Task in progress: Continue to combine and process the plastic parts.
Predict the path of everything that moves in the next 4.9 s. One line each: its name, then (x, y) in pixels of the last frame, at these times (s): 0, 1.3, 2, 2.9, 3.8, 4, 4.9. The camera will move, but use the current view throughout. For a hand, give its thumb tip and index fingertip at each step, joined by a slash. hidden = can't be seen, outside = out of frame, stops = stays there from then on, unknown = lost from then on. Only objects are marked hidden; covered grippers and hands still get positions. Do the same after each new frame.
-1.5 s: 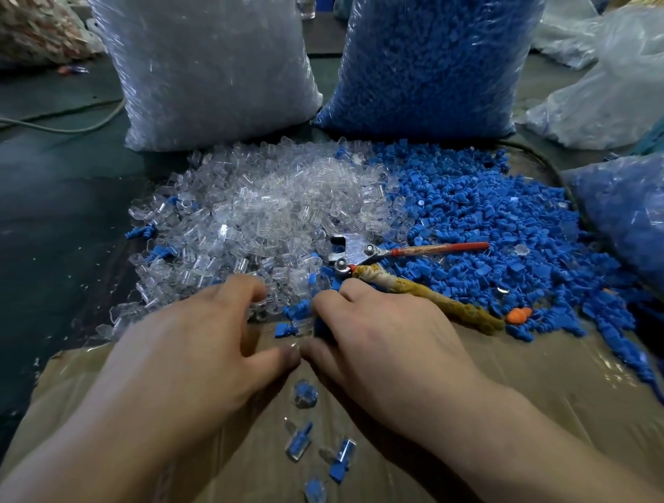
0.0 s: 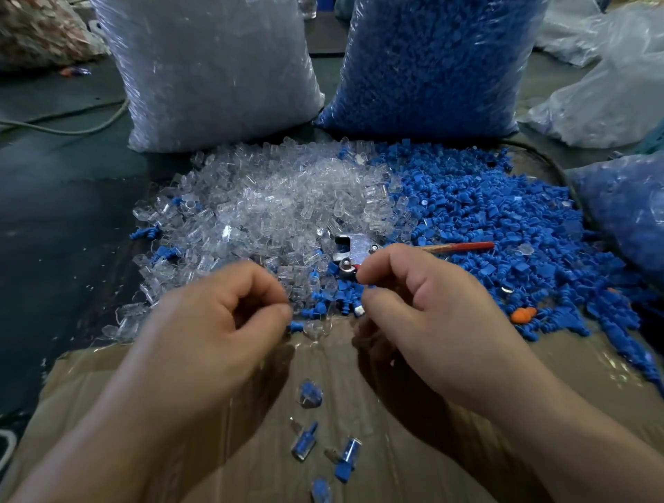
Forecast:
pliers with red and yellow handles: (389, 254) (389, 254) (389, 254) (388, 229) (359, 286) (364, 289) (389, 257)
small clear and blue plastic part: hidden (324, 313) (323, 310) (296, 281) (292, 272) (297, 273) (328, 312)
left hand: (293, 315)/(295, 303) (331, 324)/(319, 300) (338, 322)/(321, 298) (299, 287)/(294, 274) (298, 285)/(289, 269) (296, 290)/(293, 274) (320, 310)/(326, 297)
right hand: (365, 295)/(354, 287) (331, 302)/(340, 325) (335, 320)/(325, 291) (398, 263)/(400, 236) (376, 324)/(361, 267) (371, 326)/(364, 281) (329, 310)/(345, 311)

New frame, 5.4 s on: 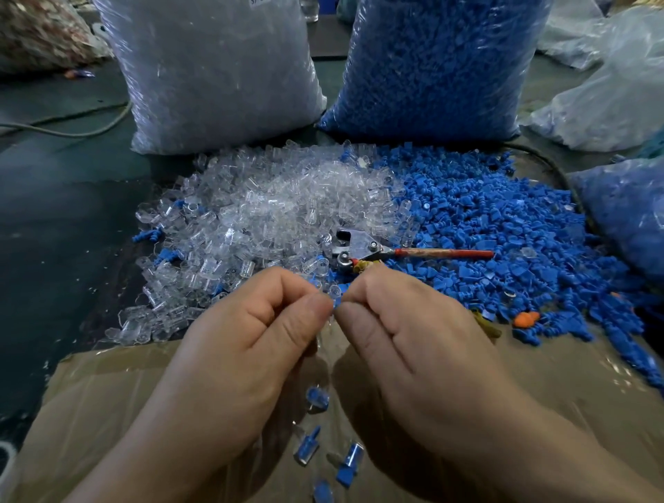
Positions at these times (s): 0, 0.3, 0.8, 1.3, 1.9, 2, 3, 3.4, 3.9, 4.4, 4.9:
pliers with red and yellow handles: (392, 259) (392, 259) (392, 259) (392, 259) (392, 259) (392, 259) (392, 259) (392, 259) (392, 259) (394, 269) (398, 236)
small clear and blue plastic part: (334, 308) (325, 370) (347, 411) stops
small clear and blue plastic part: hidden hidden hidden (311, 312) (311, 286) (312, 284) (306, 315) (325, 314) (330, 315) (315, 303) (295, 280)
left hand: (345, 295)/(328, 310) (332, 370)/(328, 352) (338, 339)/(297, 309) (318, 324)/(321, 302) (324, 294)/(309, 281) (328, 295)/(312, 279) (311, 341)/(308, 300) (331, 316)/(324, 304) (337, 328)/(339, 315) (313, 311)/(315, 299) (301, 291)/(299, 276)
right hand: (327, 317)/(347, 341) (342, 326)/(358, 338) (337, 352)/(366, 342) (325, 308)/(335, 298) (347, 296)/(344, 296) (348, 295)/(343, 294) (377, 263)/(368, 274) (342, 320)/(325, 313) (343, 320)/(324, 311) (394, 300)/(405, 238) (409, 276)/(407, 253)

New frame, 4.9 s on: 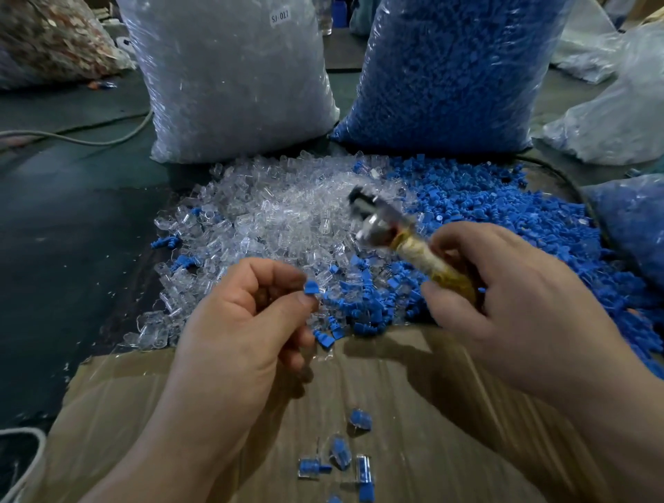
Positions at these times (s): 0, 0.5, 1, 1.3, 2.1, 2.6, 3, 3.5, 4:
pliers with red and yellow handles: (413, 249) (383, 301) (386, 305) (395, 283) (407, 278) stops
small clear and blue plastic part: (310, 289) (308, 289) (309, 290) (329, 321) (342, 316) (342, 362) (342, 397) stops
left hand: (315, 300)/(314, 286) (305, 299)/(312, 286) (311, 304)/(312, 286) (323, 327)/(333, 312) (332, 305)/(334, 334) (315, 344)/(312, 340) (351, 347)/(330, 329) (334, 339)/(337, 318) (339, 330)/(336, 297)
right hand: (424, 288)/(421, 264) (401, 340)/(387, 278) (389, 341)/(390, 306) (389, 310)/(411, 259) (356, 322)/(362, 329) (374, 336)/(413, 360) (324, 342)/(358, 303) (339, 325)/(371, 322) (334, 321)/(344, 318)

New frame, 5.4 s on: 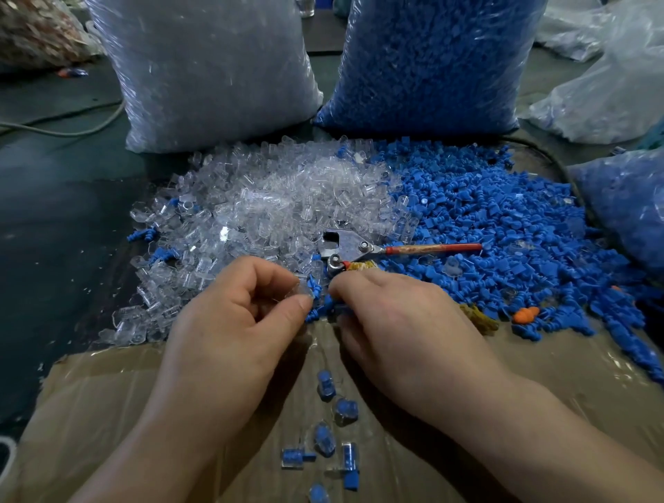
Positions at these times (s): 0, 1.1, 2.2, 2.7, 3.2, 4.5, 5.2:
pliers with red and yellow handles: (388, 260) (388, 260) (383, 267) (397, 223) (362, 289) (372, 299) (377, 301)
small clear and blue plastic part: (303, 289) (322, 297) (312, 294) (291, 276) (291, 283) (298, 292) (303, 295)
left hand: (315, 303)/(301, 279) (311, 295)/(329, 294) (324, 313)/(314, 299) (296, 296)/(291, 280) (294, 295)/(292, 274) (309, 300)/(303, 281) (303, 313)/(308, 285)
right hand: (336, 313)/(329, 300) (332, 303)/(322, 296) (385, 294)/(395, 219) (403, 261)/(400, 222) (386, 328)/(367, 268) (384, 332)/(376, 292) (386, 334)/(375, 294)

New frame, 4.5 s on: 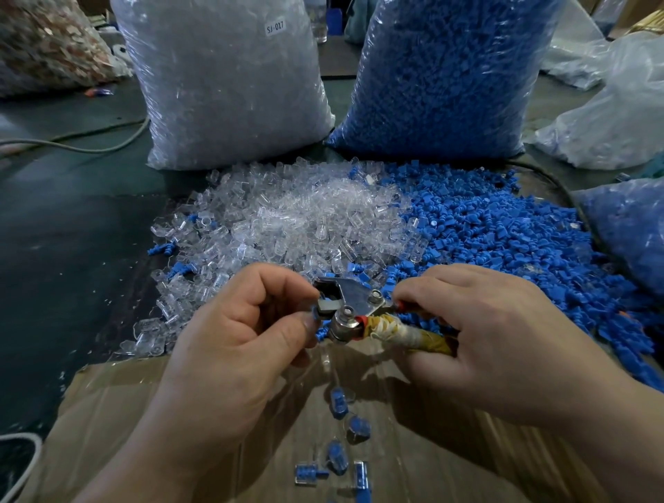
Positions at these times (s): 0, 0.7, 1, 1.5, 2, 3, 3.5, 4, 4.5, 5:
pliers with red and yellow handles: (386, 319) (390, 322) (388, 320) (392, 290) (399, 276) stops
small clear and blue plastic part: (315, 310) (320, 314) (317, 312) (324, 315) (335, 316) (336, 395) (333, 405) stops
small blue plastic insert: hidden hidden hidden hidden hidden hidden hidden (346, 316) (346, 317) (359, 299)
left hand: (326, 318)/(320, 300) (319, 331)/(325, 304) (313, 327)/(319, 300) (320, 323)/(327, 306) (326, 313)/(337, 334) (334, 401)/(329, 388) (334, 346)/(328, 308) (341, 351)/(348, 310) (347, 332)/(352, 311) (344, 318)/(334, 308)
right hand: (397, 351)/(388, 311) (399, 353)/(387, 313) (397, 355)/(387, 314) (375, 310)/(382, 273) (354, 343)/(355, 331) (358, 351)/(401, 366) (327, 327)/(339, 313) (341, 324)/(362, 325) (347, 296)/(341, 321) (357, 308)/(357, 297)

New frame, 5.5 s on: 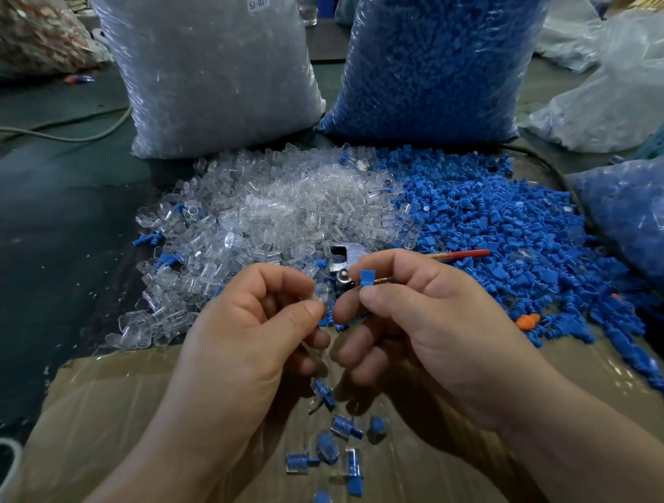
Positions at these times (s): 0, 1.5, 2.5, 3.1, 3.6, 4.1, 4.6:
pliers with red and yellow handles: (388, 263) (388, 263) (394, 268) (378, 297) (378, 309) (390, 273) (393, 262)
small clear and blue plastic part: (320, 301) (333, 311) (304, 294) (300, 291) (304, 303) (316, 309) (332, 310)
small blue plastic insert: (367, 278) (339, 310) (306, 292) (301, 293) (304, 303) (318, 309) (333, 310)
left hand: (324, 308)/(319, 290) (357, 325)/(340, 305) (295, 303)/(298, 294) (300, 308)/(294, 282) (302, 315)/(301, 284) (306, 318)/(315, 304) (338, 322)/(334, 301)
right hand: (354, 293)/(342, 280) (346, 307)/(334, 294) (395, 301)/(394, 271) (387, 334)/(375, 275) (383, 339)/(384, 310) (377, 300)/(396, 249) (346, 326)/(349, 315)

